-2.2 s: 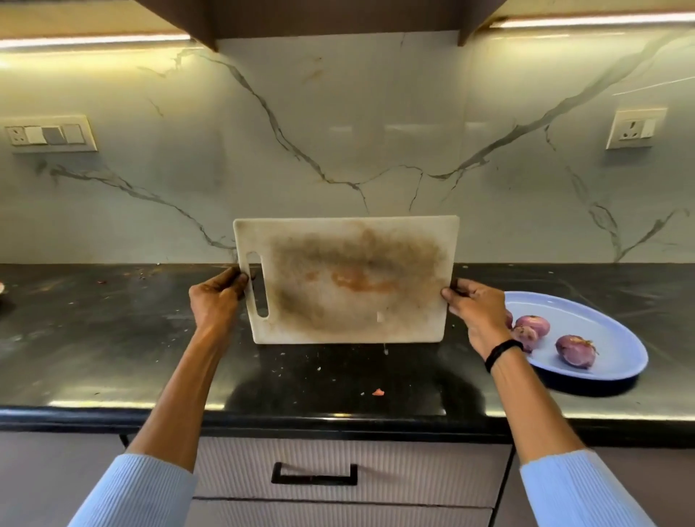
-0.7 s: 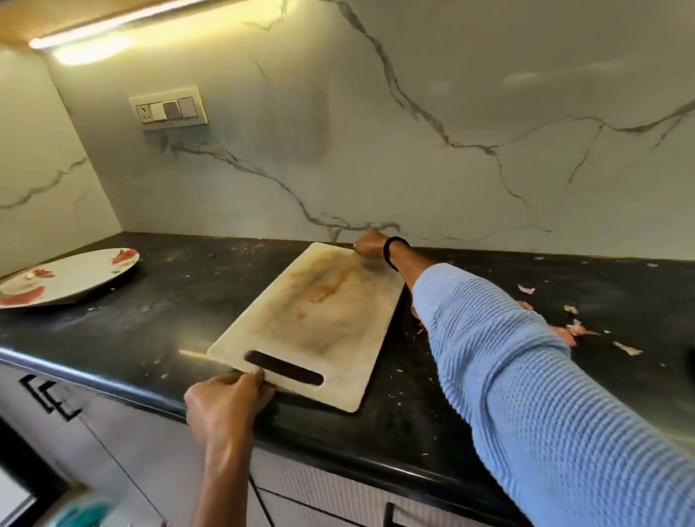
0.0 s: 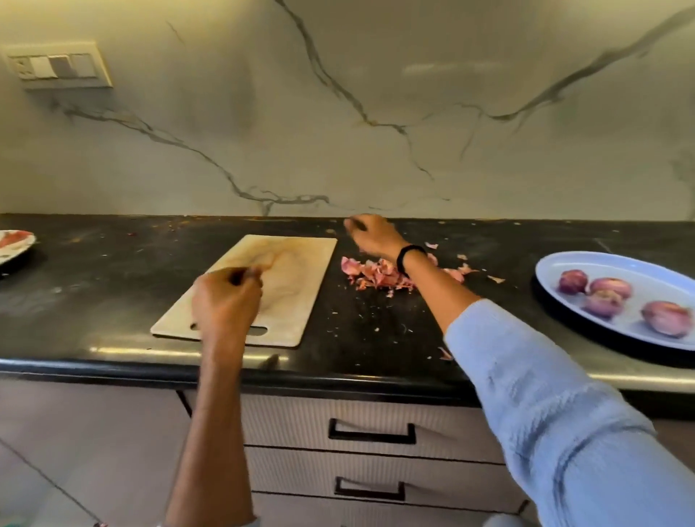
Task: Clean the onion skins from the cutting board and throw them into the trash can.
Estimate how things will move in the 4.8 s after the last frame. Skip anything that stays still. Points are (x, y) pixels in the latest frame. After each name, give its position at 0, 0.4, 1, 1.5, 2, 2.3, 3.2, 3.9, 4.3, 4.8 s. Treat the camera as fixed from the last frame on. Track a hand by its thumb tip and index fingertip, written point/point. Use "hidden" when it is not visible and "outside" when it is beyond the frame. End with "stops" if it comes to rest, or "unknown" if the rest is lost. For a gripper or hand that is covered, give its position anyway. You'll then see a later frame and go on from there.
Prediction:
pile of pink onion skins: (386, 274) (410, 272) (417, 281) (404, 280) (382, 310) (258, 478) outside hidden hidden hidden
small onion skin scraps: hidden hidden hidden hidden (416, 299) (416, 299) (416, 299) (406, 334) (420, 368) (429, 365)
left hand: (260, 267)/(263, 273) (367, 222)/(347, 242) (407, 237)/(414, 258) (390, 266)/(406, 260) (354, 287)/(370, 278) (220, 478)/(237, 437) outside (350, 429)/(351, 410) (383, 409)/(395, 385) (371, 414)/(377, 393)
right hand: (345, 223)/(347, 235) (454, 238)/(472, 248) (423, 240)/(414, 256) (411, 262)/(399, 262) (392, 277)/(364, 283) (267, 420)/(232, 448) outside (391, 254)/(383, 261) (447, 312)/(427, 307) (377, 245)/(382, 241)

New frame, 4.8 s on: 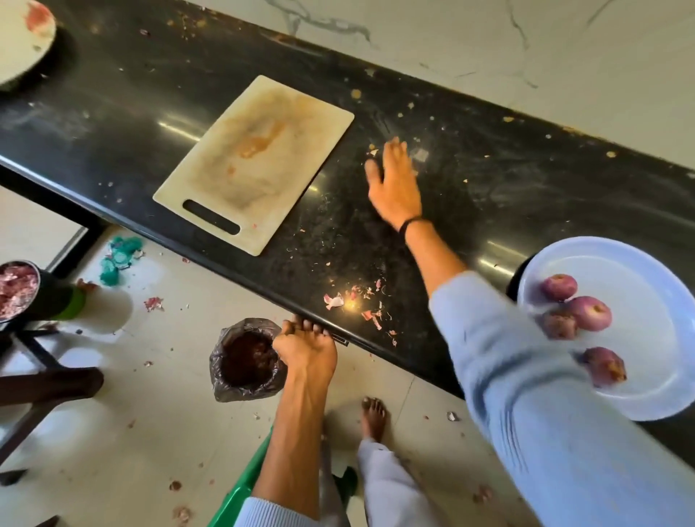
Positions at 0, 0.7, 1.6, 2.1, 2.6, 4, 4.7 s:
stained white cutting board: (256, 162) (256, 162) (256, 162) (256, 162) (256, 162) (258, 178) (403, 222)
small onion skin scraps: (358, 304) (339, 301) hidden hidden (219, 354) hidden hidden
left hand: (296, 322)/(298, 318) (292, 320)/(303, 303) unknown
right hand: (370, 164)/(390, 148) (362, 294)/(361, 268) (255, 307)/(261, 280) (194, 363)/(197, 352) (235, 340)/(238, 346) (340, 122)/(347, 135) (494, 276)/(507, 286)

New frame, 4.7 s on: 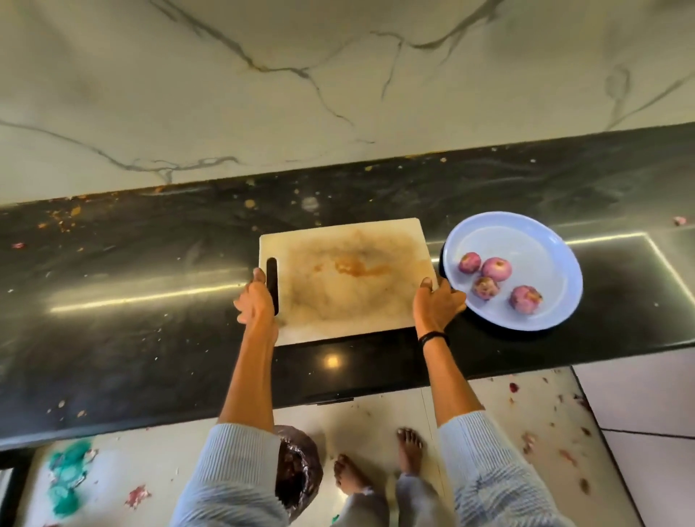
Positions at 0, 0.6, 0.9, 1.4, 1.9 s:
stained white cutting board: (347, 280) (362, 289) stops
pair of smaller peeled onions: (478, 276) (478, 276) (478, 276) (470, 261) (330, 269)
pair of larger peeled onions: (511, 285) (511, 285) (498, 274) (500, 269) (375, 252)
left hand: (251, 269)/(253, 291) (377, 267)/(349, 239) (469, 278)/(487, 244) (474, 264)/(471, 246) (329, 282)/(328, 261)
right hand: (430, 281)/(442, 282) (479, 278)/(518, 267) (471, 286)/(506, 254) (473, 275)/(498, 260) (347, 274)/(366, 243)

